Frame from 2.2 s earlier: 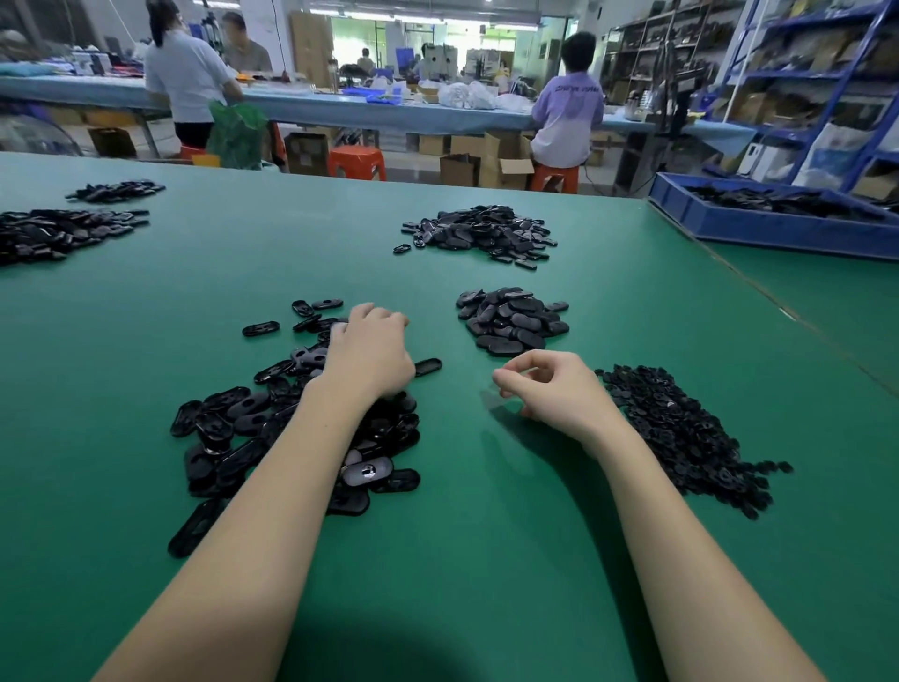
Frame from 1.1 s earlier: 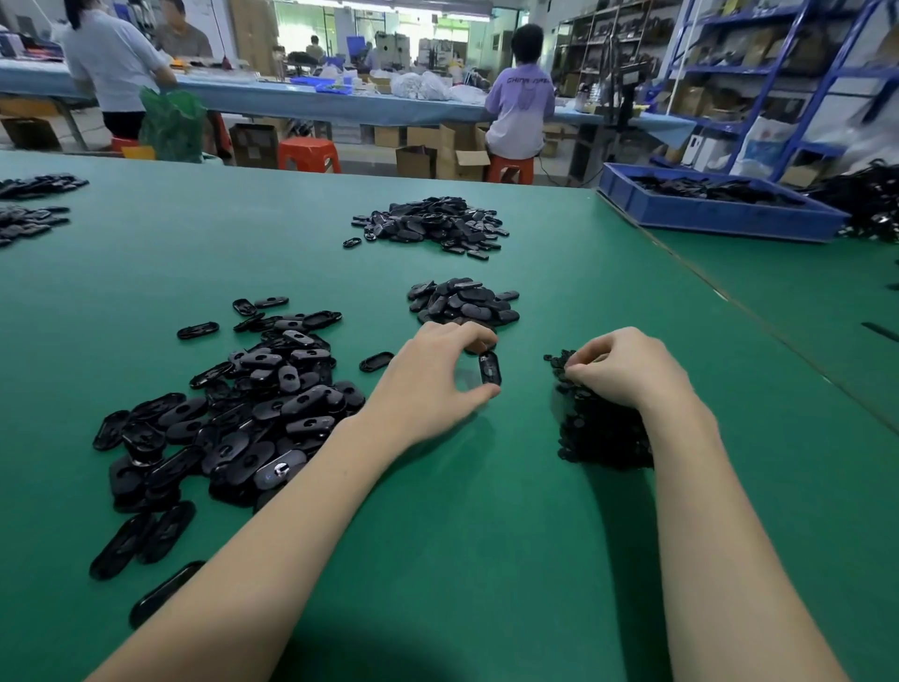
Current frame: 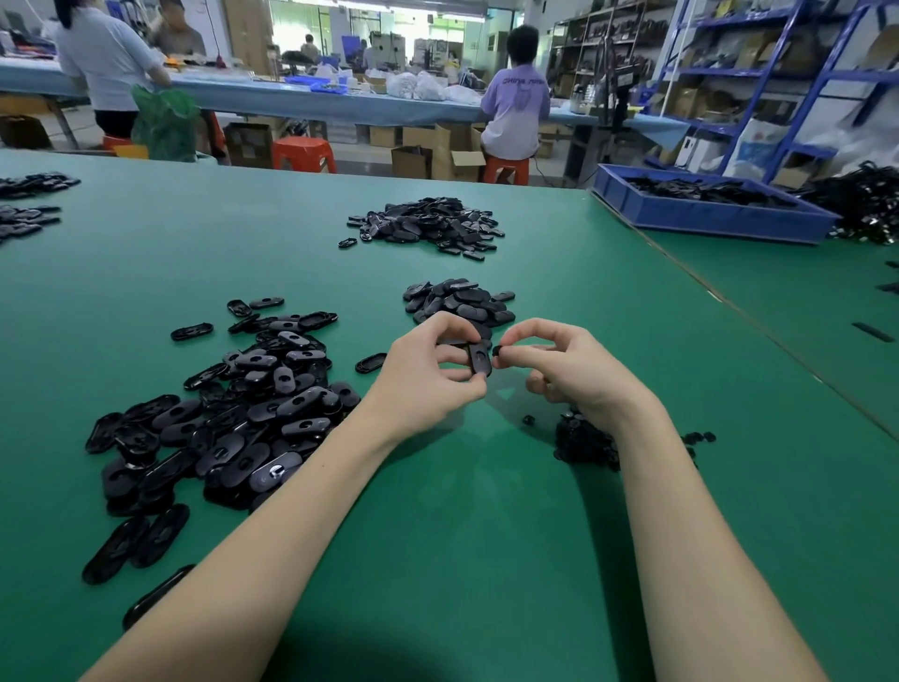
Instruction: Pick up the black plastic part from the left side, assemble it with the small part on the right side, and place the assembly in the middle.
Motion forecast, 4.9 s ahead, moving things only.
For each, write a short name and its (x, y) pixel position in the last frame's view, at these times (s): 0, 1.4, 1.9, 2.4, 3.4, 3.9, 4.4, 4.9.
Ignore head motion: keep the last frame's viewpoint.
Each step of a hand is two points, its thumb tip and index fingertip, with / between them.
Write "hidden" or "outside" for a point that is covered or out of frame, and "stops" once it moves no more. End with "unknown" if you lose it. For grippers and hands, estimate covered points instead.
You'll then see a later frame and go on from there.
black oval plastic part: (479, 360) (479, 341) (481, 343) (480, 337) (460, 353) (460, 350) (464, 347) (449, 317)
small black round insert: (496, 350) (488, 334) hidden hidden hidden hidden hidden hidden
left hand: (482, 376)/(477, 344) (483, 358)/(481, 330) (479, 355)/(482, 331) (484, 350)/(478, 322) (467, 372)/(466, 348) (468, 364)/(466, 349) (464, 360)/(466, 340) (454, 319)/(454, 306)
right hand: (499, 355)/(503, 347) (491, 343)/(495, 338) (485, 349)/(504, 341) (482, 336)/(491, 344) (471, 358)/(477, 361) (472, 360)/(482, 362) (475, 350)/(482, 352) (522, 387)/(526, 402)

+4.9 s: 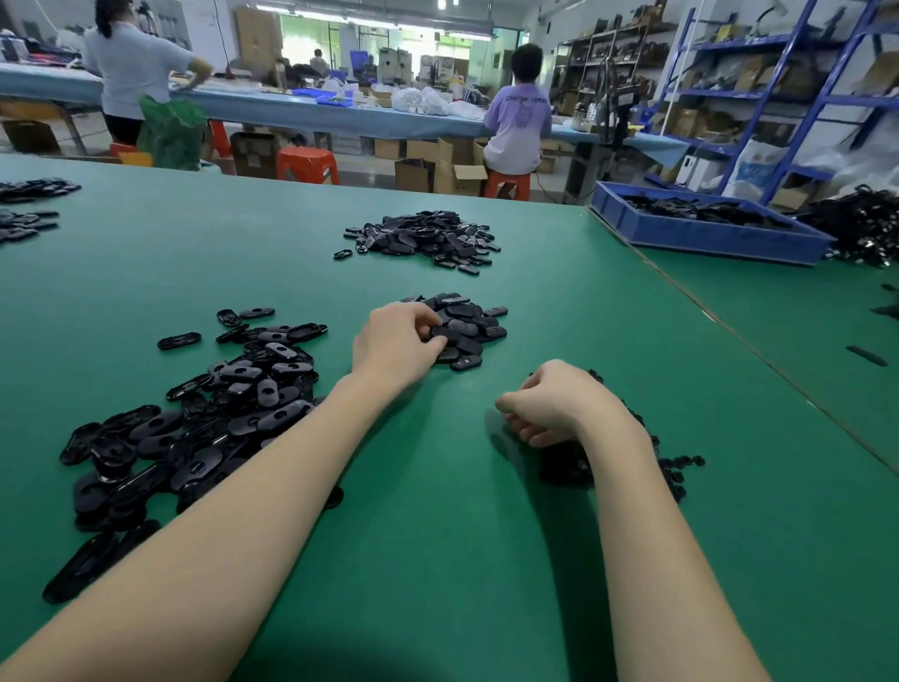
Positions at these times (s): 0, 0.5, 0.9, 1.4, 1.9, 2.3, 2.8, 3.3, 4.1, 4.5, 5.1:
black oval plastic part: hidden hidden hidden hidden (312, 349) (458, 380) (458, 378) (455, 364) stops
left hand: (442, 334)/(443, 321) (439, 356)/(439, 341) (369, 361)/(373, 355) (275, 370)/(289, 356) (295, 346)/(306, 333) (448, 390)/(459, 373) (450, 387)/(460, 369) (455, 375)/(456, 354) (455, 376)/(455, 355) (458, 376)/(457, 353) (448, 370)/(455, 357)
right hand: (509, 405)/(512, 421) (464, 395)/(471, 406) (421, 402)/(429, 413) (388, 413)/(398, 421) (407, 405)/(413, 416) (518, 419)/(514, 419) (536, 431)/(537, 417) (481, 358)/(474, 362) (474, 362)/(472, 357) (468, 362)/(466, 361) (456, 372)/(473, 362)

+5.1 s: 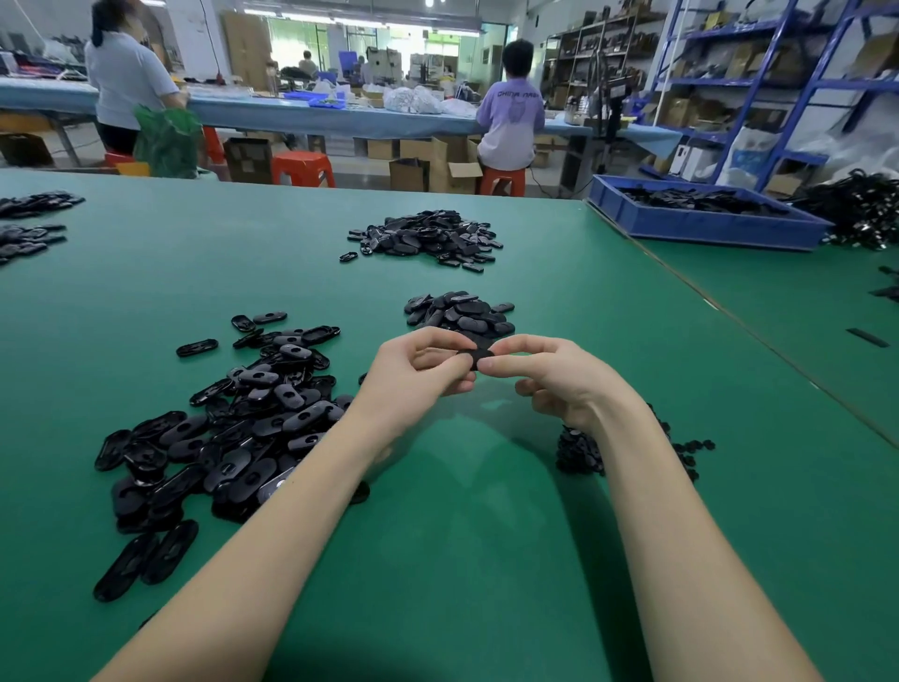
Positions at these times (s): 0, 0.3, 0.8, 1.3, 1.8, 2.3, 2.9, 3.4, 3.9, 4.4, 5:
black oval plastic part: (475, 359) (463, 358) (461, 367) (470, 354) (460, 323) hidden hidden hidden hidden hidden hidden
black oval plastic part: hidden hidden hidden hidden hidden hidden hidden (291, 348) (332, 343) (397, 336) (479, 384)
left hand: (465, 366)/(471, 353) (460, 371)/(463, 359) (462, 377)/(458, 367) (465, 367)/(465, 352) (460, 322)/(451, 314) (424, 351)/(415, 345) (301, 339)/(276, 333) (313, 347)/(287, 332) (341, 357)/(330, 324) (410, 356)/(402, 324) (491, 403)/(482, 376)
right hand: (473, 367)/(488, 358) (470, 366)/(484, 363) (469, 374)/(484, 372) (488, 356)/(494, 359) (493, 360)/(494, 368) (458, 386)/(462, 390) (405, 397)/(405, 402) (393, 404)/(396, 411) (435, 385)/(433, 391) (457, 386)/(456, 394) (559, 394)/(559, 390)

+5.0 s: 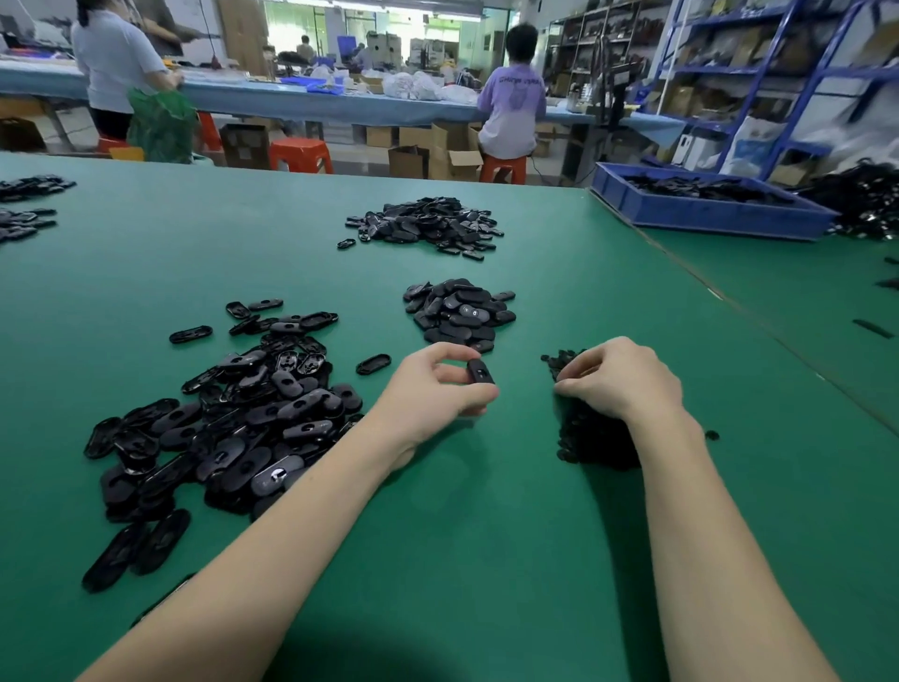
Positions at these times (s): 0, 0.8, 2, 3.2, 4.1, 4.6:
black oval plastic part: (480, 373) (474, 352) (478, 351) (468, 353) (440, 306) (453, 303)
left hand: (493, 392)/(483, 365) (484, 372)/(481, 340) (479, 369)/(469, 344) (469, 370)/(456, 352) (463, 308)/(460, 296) (469, 305)/(457, 294)
right hand: (561, 384)/(561, 380) (496, 352)/(495, 345) (487, 346)/(515, 337) (477, 362)/(487, 365) (480, 355)/(487, 366) (473, 365)/(482, 379)

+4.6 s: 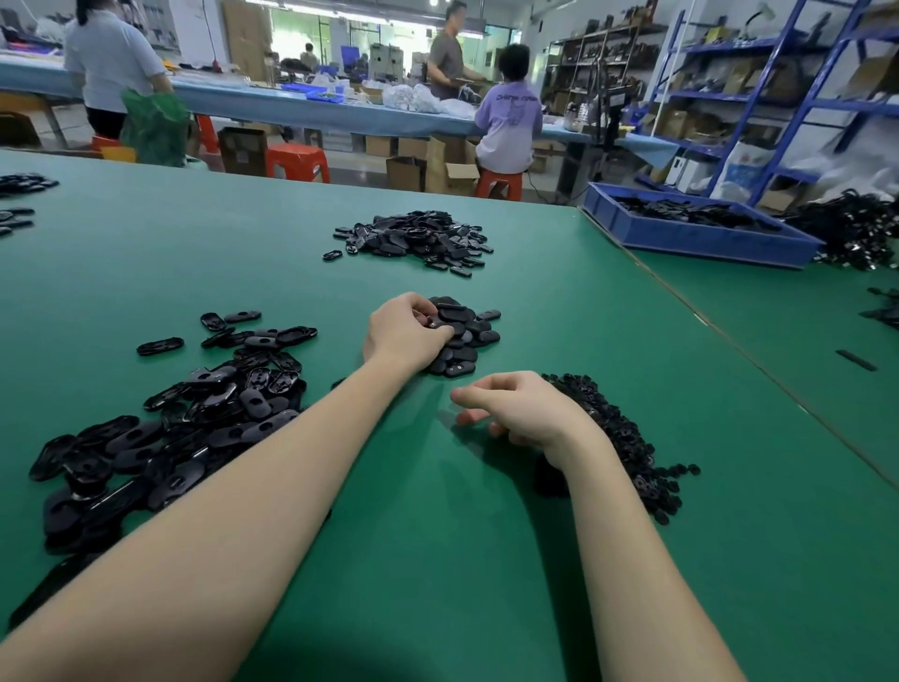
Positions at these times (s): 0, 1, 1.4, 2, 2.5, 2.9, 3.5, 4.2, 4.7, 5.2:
black oval plastic part: hidden hidden hidden (298, 381) (309, 363) (432, 394) (459, 405) (449, 381) (436, 369) (446, 368)
small black round insert: hidden hidden hidden hidden hidden hidden hidden (476, 362) (455, 366) hidden
left hand: (451, 325)/(439, 314) (345, 361)/(343, 361) (292, 380)/(282, 359) (280, 383)/(304, 371) (287, 356)/(309, 357) (416, 386)/(434, 388) (452, 408)/(459, 395) (448, 409)/(437, 386) (449, 397)/(440, 353) (447, 387)/(449, 351)
right hand: (450, 390)/(460, 404) (380, 409)/(389, 413) (379, 418)/(387, 423) (380, 420)/(386, 425) (383, 420)/(389, 425) (462, 402)/(463, 409) (533, 387)/(532, 365) (480, 357)/(479, 361) (458, 372)/(461, 367) (457, 373)/(459, 372)

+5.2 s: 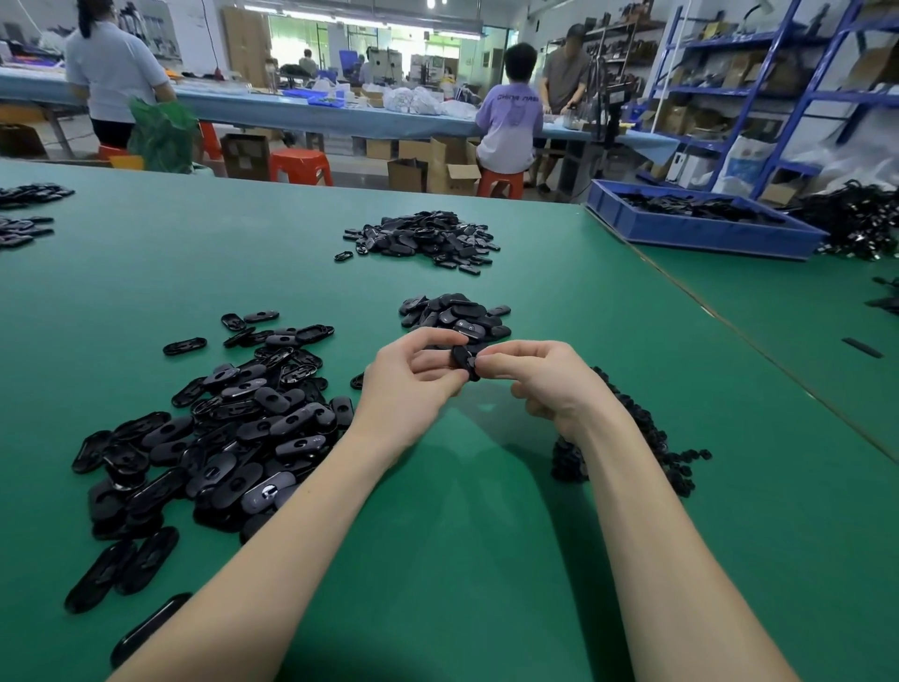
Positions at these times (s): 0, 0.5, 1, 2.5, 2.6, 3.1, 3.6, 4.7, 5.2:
black oval plastic part: (465, 360) (468, 357) (457, 371) (470, 309) (469, 310) hidden hidden hidden hidden
left hand: (466, 378)/(467, 344) (468, 373)/(472, 343) (458, 387)/(450, 364) (471, 319)/(461, 313) (470, 319)/(460, 312) (445, 363)/(435, 358) (316, 354)/(319, 346) (473, 369)/(473, 351) (466, 383)/(463, 352)
right hand: (475, 365)/(477, 363) (475, 358)/(481, 356) (468, 373)/(474, 376) (491, 359)/(491, 365) (488, 361)/(486, 367) (459, 375)/(459, 381) (417, 392)/(417, 397) (547, 389)/(542, 390) (554, 391)/(552, 387)

